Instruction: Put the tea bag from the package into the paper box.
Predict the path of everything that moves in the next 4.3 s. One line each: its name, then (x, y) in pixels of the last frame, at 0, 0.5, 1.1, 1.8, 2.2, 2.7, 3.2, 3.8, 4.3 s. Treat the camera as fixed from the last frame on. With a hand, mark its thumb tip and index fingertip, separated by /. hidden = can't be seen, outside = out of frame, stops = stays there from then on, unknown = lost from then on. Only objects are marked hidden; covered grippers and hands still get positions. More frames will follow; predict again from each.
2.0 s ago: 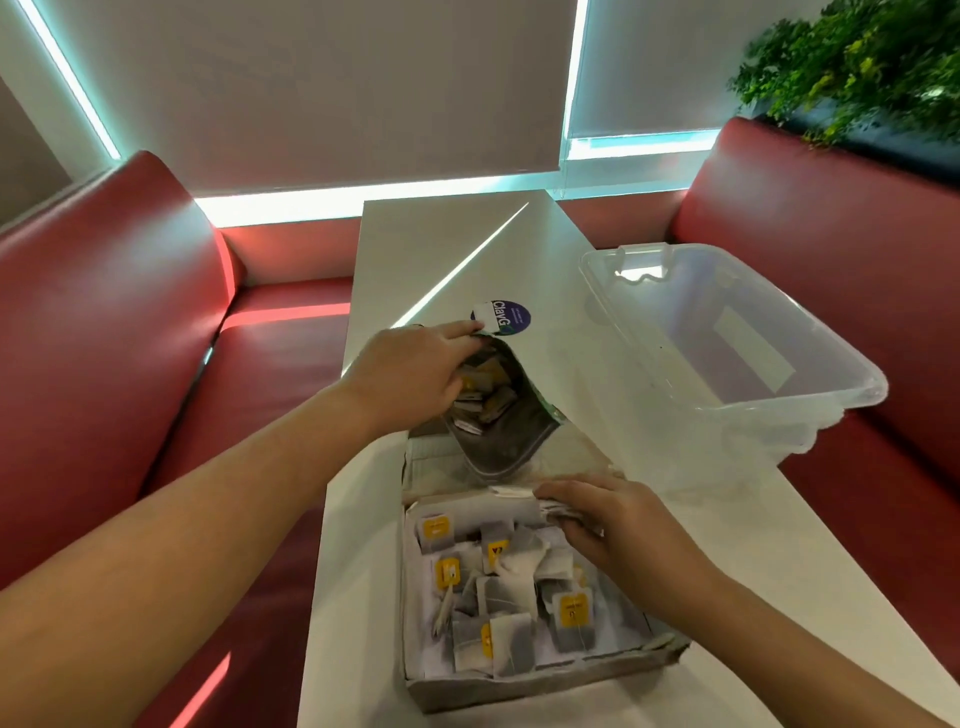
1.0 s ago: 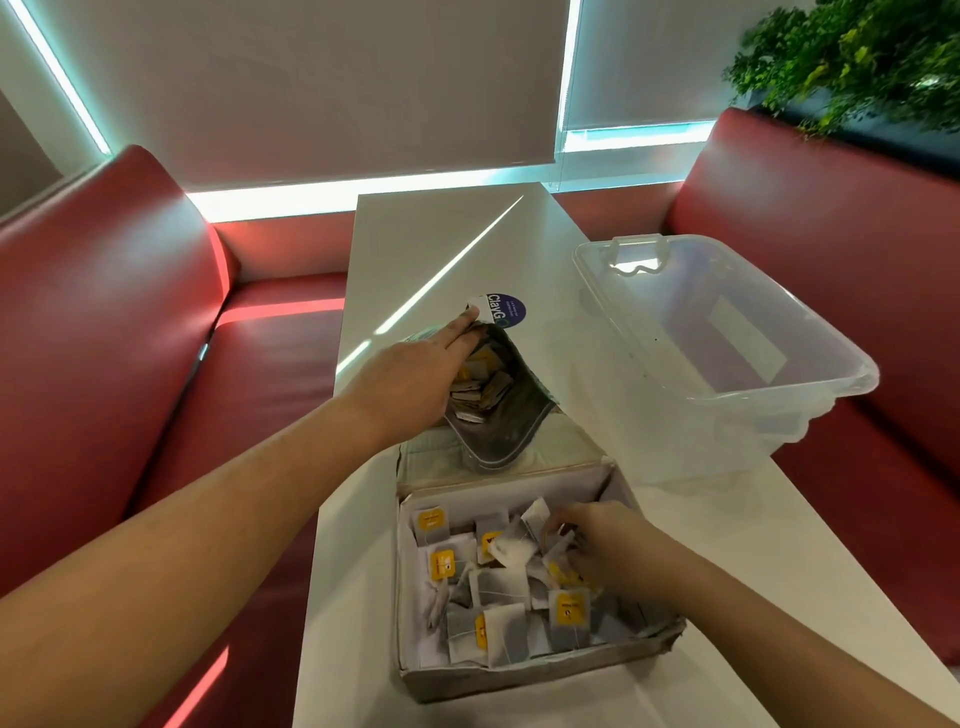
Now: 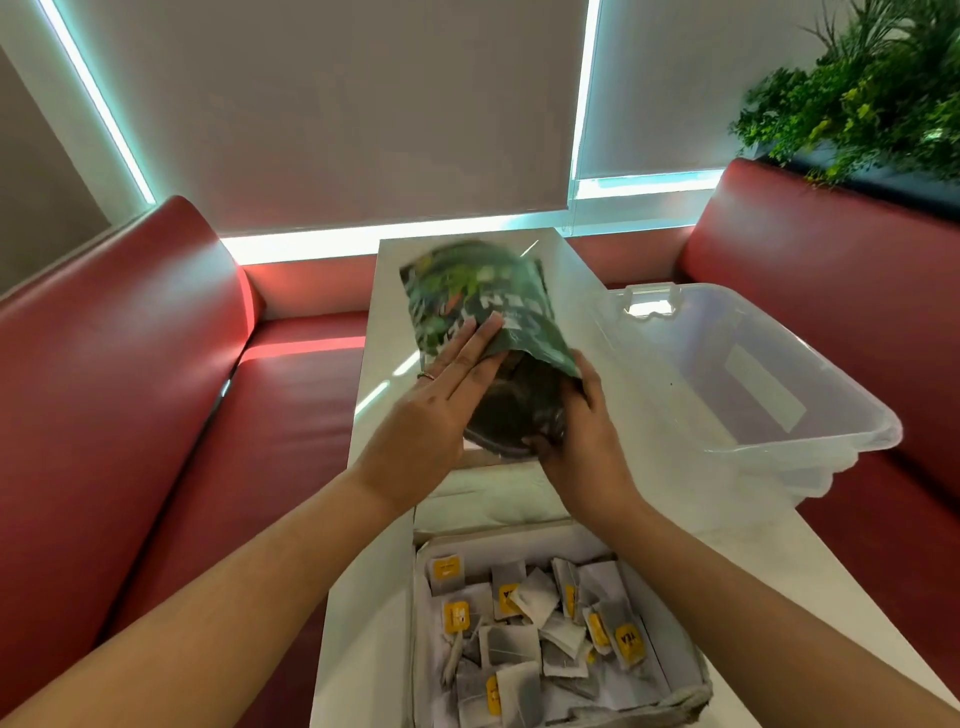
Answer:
green tea pouch: (487, 342) (493, 278) (481, 406) (482, 427) (494, 392) (485, 423) (488, 437) (489, 438) (486, 418)
tea bag with yellow tag: hidden hidden (506, 488) (537, 621) stops
bunch of yellow-tagged tea bags: hidden hidden hidden hidden hidden (517, 462) (573, 644) (605, 663) (605, 663)
tea bag with yellow tag: hidden hidden hidden hidden hidden hidden hidden (517, 474) (517, 451)
left hand: (467, 384)/(498, 334) (457, 358)/(504, 296) (460, 429)/(485, 351) (453, 453)/(475, 373) (465, 443)/(493, 361) (465, 447)/(483, 367) (453, 453)/(477, 373) (459, 456)/(475, 376) (467, 449)/(481, 365)
right hand: (532, 429)/(547, 354) (538, 396)/(566, 317) (517, 492)/(500, 487) (530, 516)/(511, 488) (513, 484)/(503, 441) (540, 477)/(530, 471) (579, 625)/(578, 628) (552, 528)/(534, 499) (521, 470)/(527, 453)

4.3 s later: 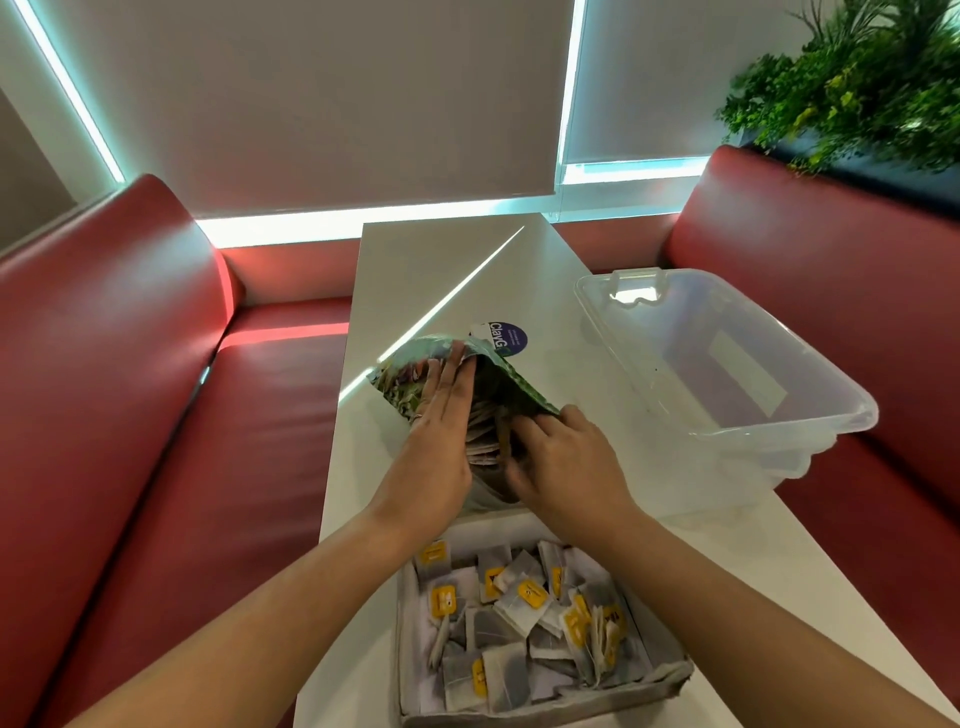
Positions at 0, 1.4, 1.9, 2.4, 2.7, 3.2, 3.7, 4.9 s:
green tea pouch: (473, 402) (477, 416) (477, 410) (480, 409) (487, 403) (484, 417) (482, 423) (466, 394)
tea bag with yellow tag: (504, 435) (572, 580) stops
bunch of yellow-tagged tea bags: hidden hidden hidden hidden hidden (517, 548) (532, 643) (535, 638)
tea bag with yellow tag: hidden hidden hidden hidden hidden (491, 460) (487, 464) (515, 448)
left hand: (453, 433)/(467, 348) (450, 459)/(462, 370) (449, 459)/(469, 369) (454, 456)/(475, 370) (453, 453)/(473, 364) (440, 440)/(457, 360) (439, 443)/(451, 359) (444, 435)/(439, 346)
right hand: (508, 454)/(514, 437) (495, 471)/(480, 451) (502, 456)/(495, 443) (483, 439)/(482, 432) (501, 451)/(498, 445) (542, 560)/(528, 554) (558, 608)/(521, 610) (533, 446)/(528, 446)

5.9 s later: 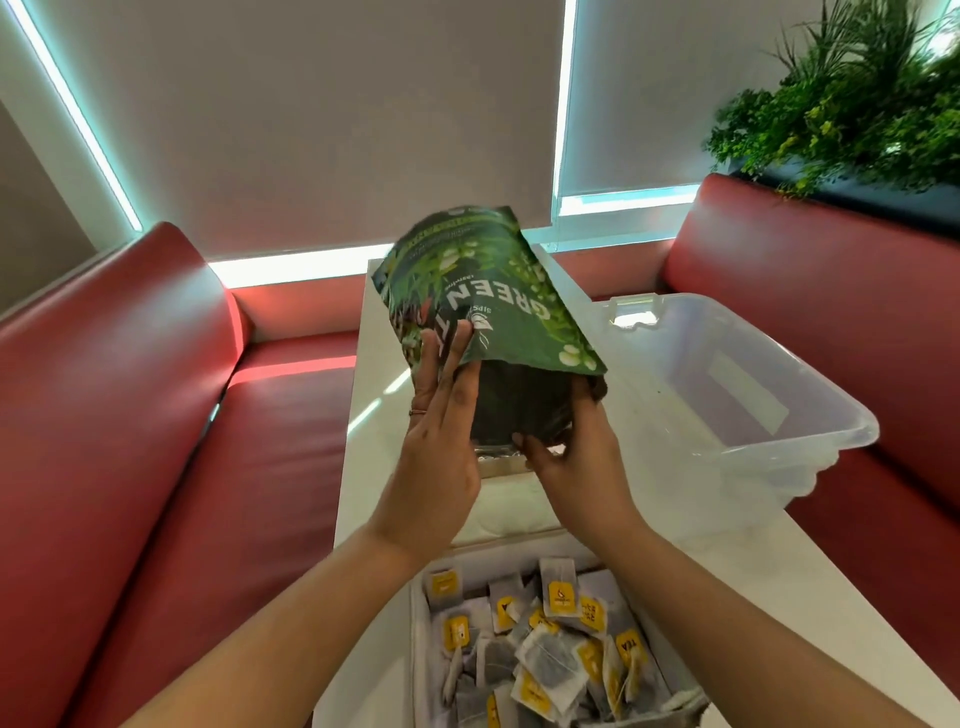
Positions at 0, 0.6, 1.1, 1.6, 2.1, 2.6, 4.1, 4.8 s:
green tea pouch: (487, 323) (496, 345) (492, 367) (462, 368) (483, 350) (482, 386) (477, 403) (466, 393)
bunch of yellow-tagged tea bags: hidden hidden hidden hidden (500, 420) (511, 431) (605, 607) (605, 607)
left hand: (456, 420)/(475, 328) (450, 439)/(486, 348) (452, 439)/(469, 349) (459, 433)/(450, 344) (474, 440)/(473, 345) (476, 439)/(464, 346) (464, 458)/(455, 369) (455, 451)/(444, 356)
right hand: (515, 430)/(549, 361) (518, 438)/(548, 373) (516, 447)/(530, 376) (527, 448)/(528, 406) (536, 459)/(513, 410) (546, 458)/(535, 438) (531, 498)/(510, 460) (523, 488)/(501, 459)

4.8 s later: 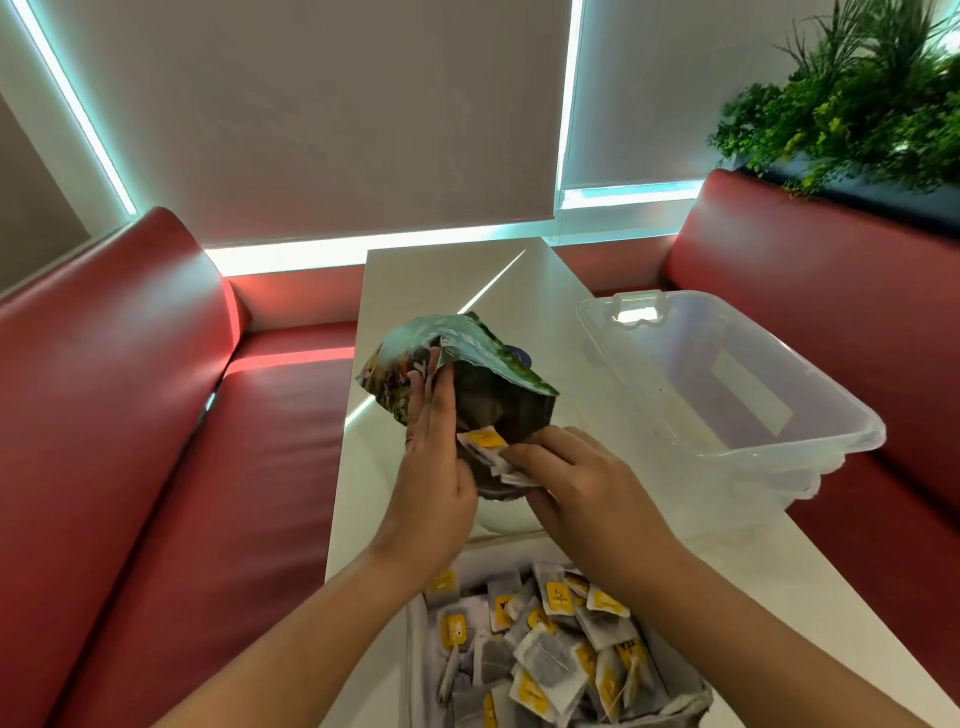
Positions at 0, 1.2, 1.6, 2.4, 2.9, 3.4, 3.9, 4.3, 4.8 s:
green tea pouch: (468, 390) (489, 377) (494, 372) (464, 399) (483, 343) (492, 343) (483, 347) (473, 334) (456, 365)
bunch of yellow-tagged tea bags: (494, 455) (471, 636) stops
tea bag with yellow tag: hidden hidden hidden hidden hidden hidden hidden (517, 379) (514, 413)
left hand: (455, 449)/(446, 351) (477, 452)/(473, 344) (493, 441)/(480, 337) (443, 443)/(437, 350) (459, 437)/(448, 325) (459, 437)/(450, 324) (469, 442)/(460, 334) (486, 444)/(479, 332) (463, 446)/(446, 350)
right hand: (524, 488)/(503, 459) (491, 436)/(481, 406) (501, 417)/(497, 402) (526, 623)/(514, 597) (510, 451)/(532, 370) (506, 439)/(541, 350) (508, 434)/(533, 363) (525, 392)/(539, 374) (537, 431)/(540, 430)

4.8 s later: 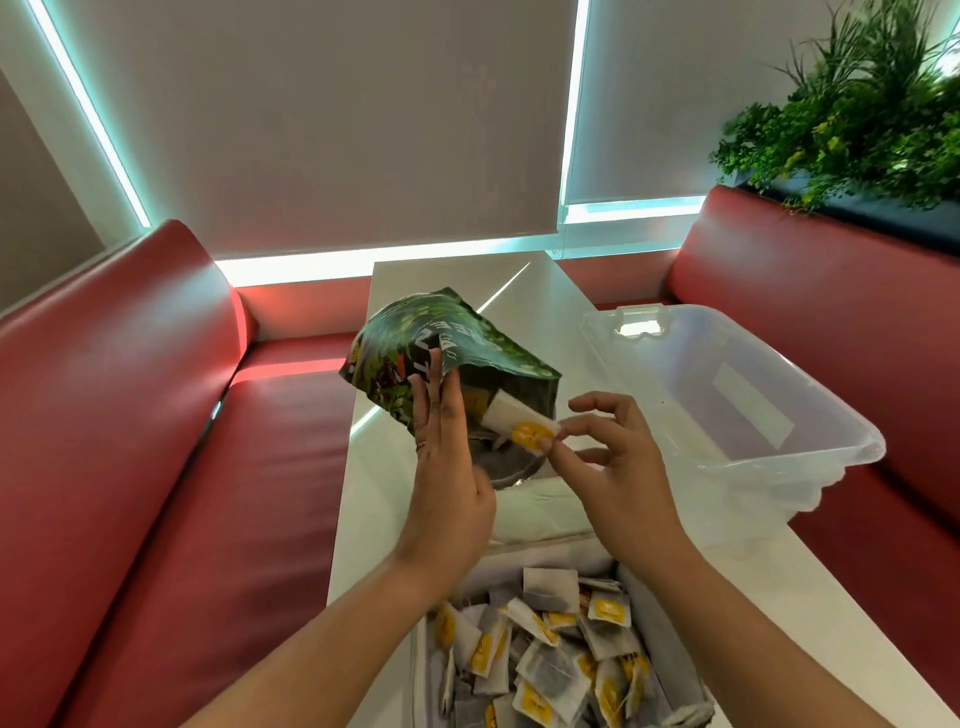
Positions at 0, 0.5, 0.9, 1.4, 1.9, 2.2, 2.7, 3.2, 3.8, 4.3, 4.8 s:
green tea pouch: (462, 375) (451, 389) (455, 395) (474, 369) (481, 358) (477, 365) (446, 378) (450, 407) (466, 393) (477, 372) (464, 391)
tea bag with yellow tag: (519, 422) (508, 601) (485, 719) stops
pair of yellow-tagged tea bags: hidden hidden hidden hidden hidden hidden (466, 424) (543, 597) (574, 670) stops
left hand: (468, 454)/(453, 360) (443, 458)/(430, 358) (443, 461)/(432, 363) (460, 456)/(452, 348) (475, 452)/(466, 347) (468, 450)/(462, 338) (439, 454)/(427, 351) (440, 467)/(428, 369) (460, 461)/(452, 359) (470, 456)/(476, 358) (450, 458)/(446, 356)
right hand: (540, 441)/(544, 439) (530, 588)/(539, 612) (542, 543)/(519, 526) (505, 476)/(478, 443) (503, 435)/(483, 422) (486, 452)/(470, 437) (482, 428)/(462, 409) (557, 597)/(534, 566) (515, 500)/(480, 465) (493, 446)/(489, 438) (568, 546)/(551, 521)

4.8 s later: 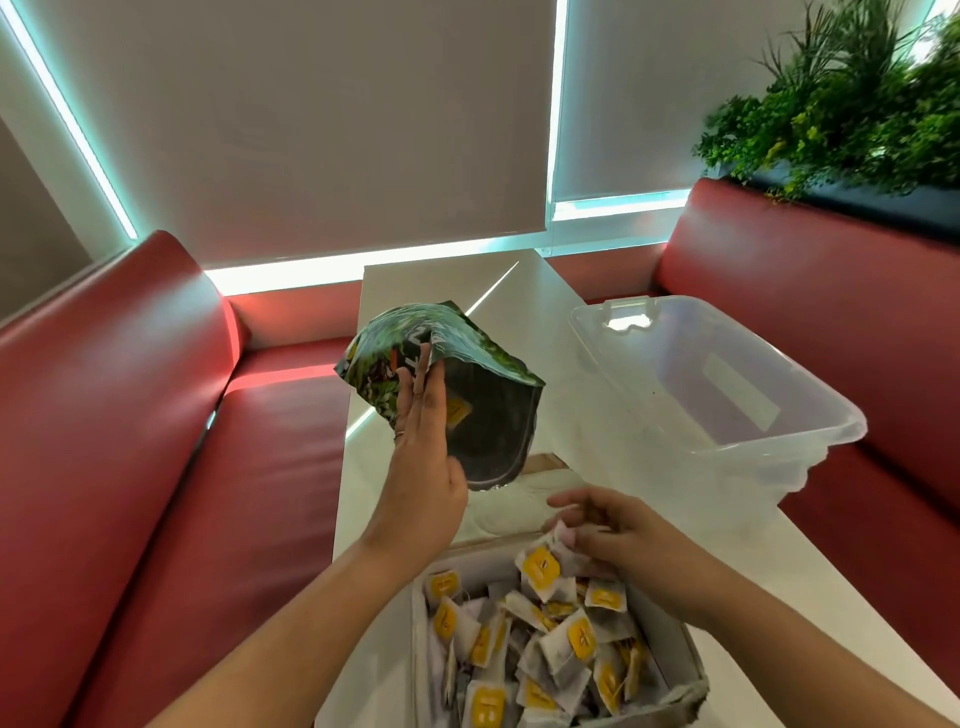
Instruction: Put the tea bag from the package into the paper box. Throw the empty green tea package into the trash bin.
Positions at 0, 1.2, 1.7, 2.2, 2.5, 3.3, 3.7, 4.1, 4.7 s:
green tea pouch: (453, 387) (487, 383) (454, 410) (449, 421) (465, 424) (483, 314) (462, 299) (429, 260) (437, 362)
tea bag with yellow tag: (545, 564) (544, 626) stops
tea bag with yellow tag: (458, 410) hidden (559, 520) (571, 614) stops
left hand: (442, 453)/(434, 353) (462, 456)/(459, 353) (429, 460)/(421, 357) (411, 461)/(401, 353) (407, 445)/(425, 344) (395, 358)/(384, 347) (367, 371)/(386, 382) (342, 353)/(357, 370) (361, 330)/(373, 325)
right hand: (561, 535)/(544, 511) (483, 450)/(466, 419) (530, 546)/(521, 517) (539, 526)/(532, 468) (542, 432)/(539, 366) (564, 293)/(550, 293) (573, 306)/(556, 333) (585, 337)/(564, 360) (561, 363)/(538, 390)

